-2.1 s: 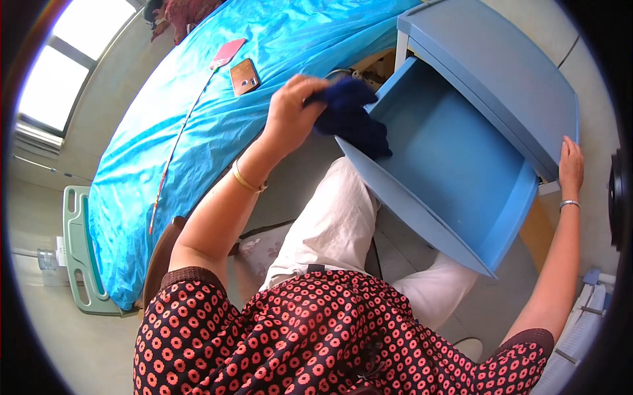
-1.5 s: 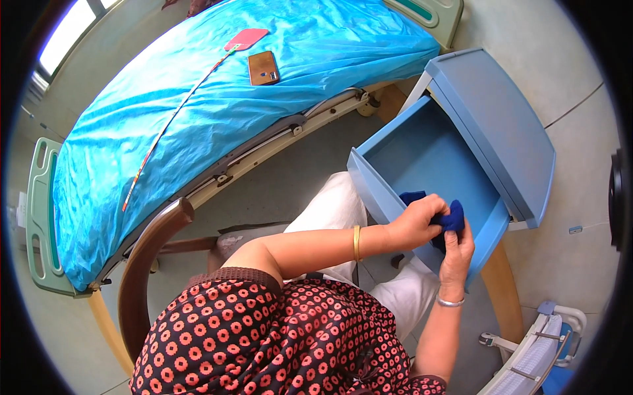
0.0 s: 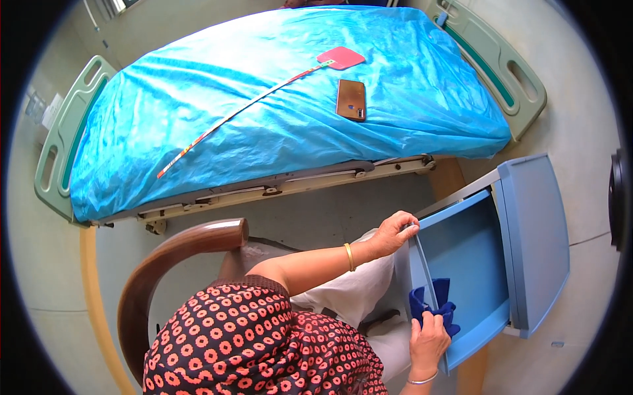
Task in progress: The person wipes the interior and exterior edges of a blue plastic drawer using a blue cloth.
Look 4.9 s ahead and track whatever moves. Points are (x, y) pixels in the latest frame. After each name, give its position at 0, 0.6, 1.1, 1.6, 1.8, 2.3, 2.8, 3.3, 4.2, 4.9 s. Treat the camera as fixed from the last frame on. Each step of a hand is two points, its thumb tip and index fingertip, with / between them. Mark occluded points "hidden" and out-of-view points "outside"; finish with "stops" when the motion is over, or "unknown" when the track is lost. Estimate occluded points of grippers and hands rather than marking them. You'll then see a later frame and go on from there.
dark blue cloth: (433, 304) (429, 300) (455, 323) (455, 304) (487, 321) (448, 327) (472, 294) (437, 263) (438, 264) (445, 326)
left hand: (415, 228)/(415, 226) (416, 228)/(417, 229) (414, 227)/(416, 228) (410, 223)/(410, 222) (412, 226)/(412, 225) (411, 224)/(412, 223) (411, 224)/(413, 225) (410, 221)/(416, 224) (391, 204)/(398, 224) (404, 213)/(409, 210)
right hand: (414, 324)/(425, 315) (419, 311)/(430, 297) (484, 323)/(489, 315) (483, 327)/(490, 310) (532, 343)/(545, 326) (421, 304)/(418, 291) (516, 284)/(517, 268) (400, 266)/(410, 250) (410, 231)/(414, 230) (443, 360)/(449, 350)

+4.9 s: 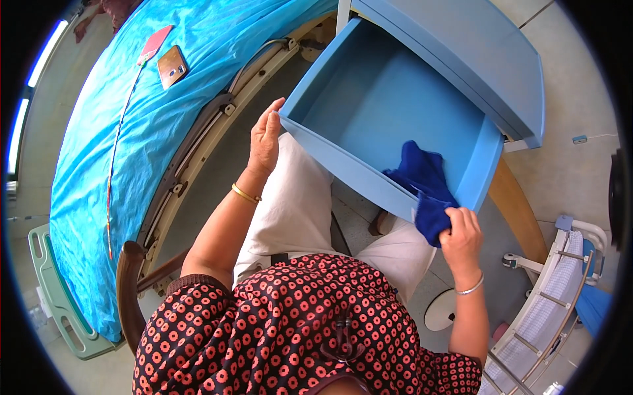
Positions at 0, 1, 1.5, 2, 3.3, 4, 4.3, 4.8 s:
dark blue cloth: (425, 188) (388, 158) (424, 191) (384, 173) (473, 210) (432, 193) (435, 196) (476, 210)
left hand: (271, 111)/(286, 102) (290, 91)/(300, 91) (289, 88)/(297, 102) (293, 90)/(302, 94) (281, 88)/(298, 96) stops
right hand: (452, 227)/(450, 213) (335, 143)/(336, 144) (451, 227)/(448, 212) (389, 182)/(387, 176) (520, 237)/(518, 220) (441, 218)/(442, 210) (449, 221)/(448, 215) (515, 235)/(514, 225)

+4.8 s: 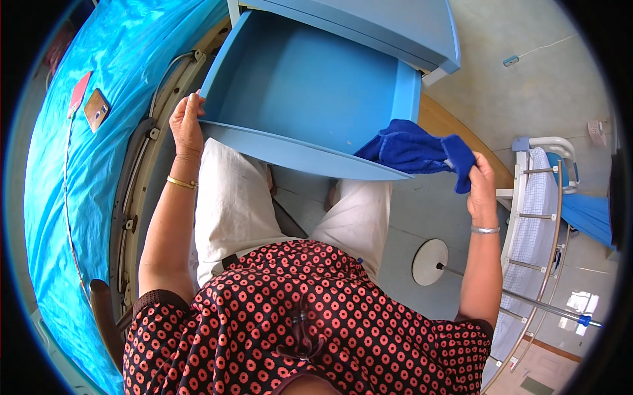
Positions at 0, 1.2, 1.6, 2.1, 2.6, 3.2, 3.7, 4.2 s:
dark blue cloth: (415, 151) (404, 154) (380, 151) (387, 151) (379, 151) (346, 138) (353, 142) (325, 132)
left hand: (194, 93)/(206, 100) (194, 96)/(204, 100) (196, 95)/(205, 98) (197, 93)/(207, 97) (198, 93)/(208, 97) (203, 91)/(213, 95) (180, 95)/(193, 96) (201, 96)/(218, 93)
right hand: (465, 161)/(461, 152) (442, 175)/(435, 156) (409, 180)/(404, 165) (428, 176)/(414, 160) (405, 182)/(403, 161) (284, 142)/(287, 134) (384, 171)/(376, 153) (260, 135)/(262, 122)

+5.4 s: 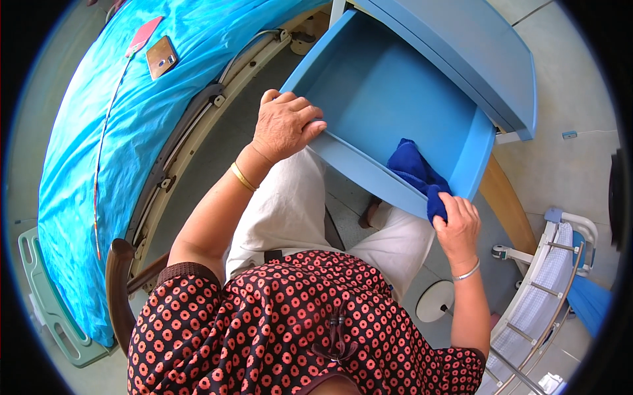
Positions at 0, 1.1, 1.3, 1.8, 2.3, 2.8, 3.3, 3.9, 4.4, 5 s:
dark blue cloth: (418, 175) (424, 179) (411, 170) (368, 128) (346, 124) (359, 136) (387, 157) (362, 145) (372, 147) (381, 156)
left hand: (329, 123)/(315, 116) (297, 98)/(298, 92) (295, 98)/(294, 85) (317, 126)/(315, 96) (297, 121)/(303, 102) (365, 184)/(379, 165) (393, 207)/(406, 200) (367, 191)/(377, 181) (371, 189)/(381, 181) (394, 210)/(403, 199)
right hand: (443, 215)/(444, 196) (451, 221)/(448, 198) (429, 200)/(426, 173) (332, 134)/(329, 116) (442, 186)/(450, 180) (440, 183)/(444, 178) (443, 185)/(444, 182) (439, 183)/(440, 181) (437, 193)/(441, 189) (468, 205)/(471, 195)

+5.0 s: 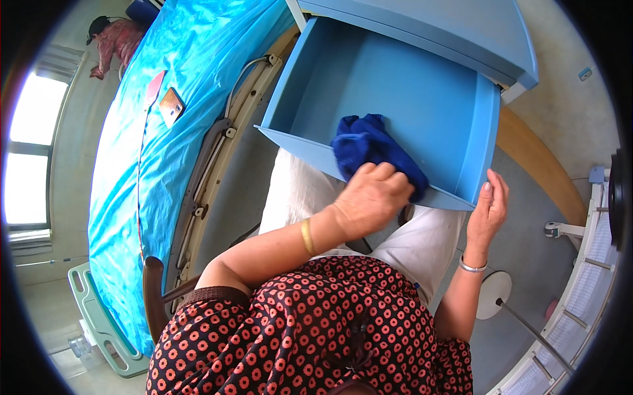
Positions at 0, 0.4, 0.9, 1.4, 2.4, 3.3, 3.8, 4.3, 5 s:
dark blue cloth: (374, 150) (374, 151) (389, 158) (388, 161) (366, 151) (374, 154) (355, 150) (378, 154) (392, 161)
left hand: (400, 204)/(408, 191) (367, 197)/(378, 185) (398, 218)/(415, 206) (364, 193)/(377, 177) (354, 178)/(355, 168) (381, 192)/(385, 183) (364, 186)/(367, 176) (389, 196)/(393, 185) (424, 210)/(425, 203)
right hand: (487, 183)/(489, 171) (487, 183)/(485, 172) (493, 179)/(493, 162) (504, 187)/(494, 167) (495, 182)/(492, 165) stops

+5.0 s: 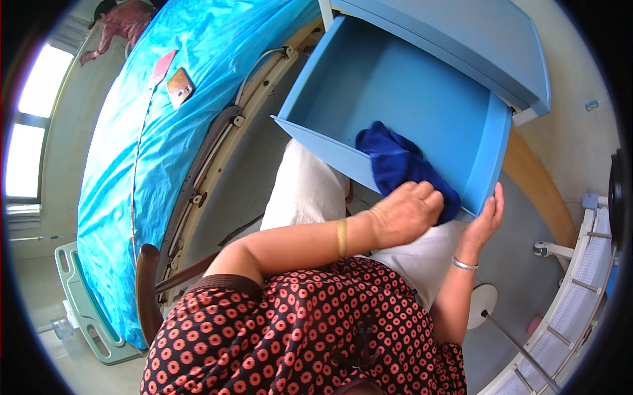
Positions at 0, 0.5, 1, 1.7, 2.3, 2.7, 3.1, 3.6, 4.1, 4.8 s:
dark blue cloth: (404, 168) (339, 139) (326, 133) (332, 135) (399, 171) (355, 148) (328, 131) (400, 166) (396, 159) (316, 105)
left hand: (431, 219)/(432, 212) (313, 155)/(319, 147) (336, 164)/(340, 154) (308, 151)/(311, 143) (422, 231)/(436, 215) (334, 166)/(338, 156) (282, 124)/(285, 118) (439, 226)/(448, 217) (397, 199)/(408, 187) (281, 65)/(280, 59)

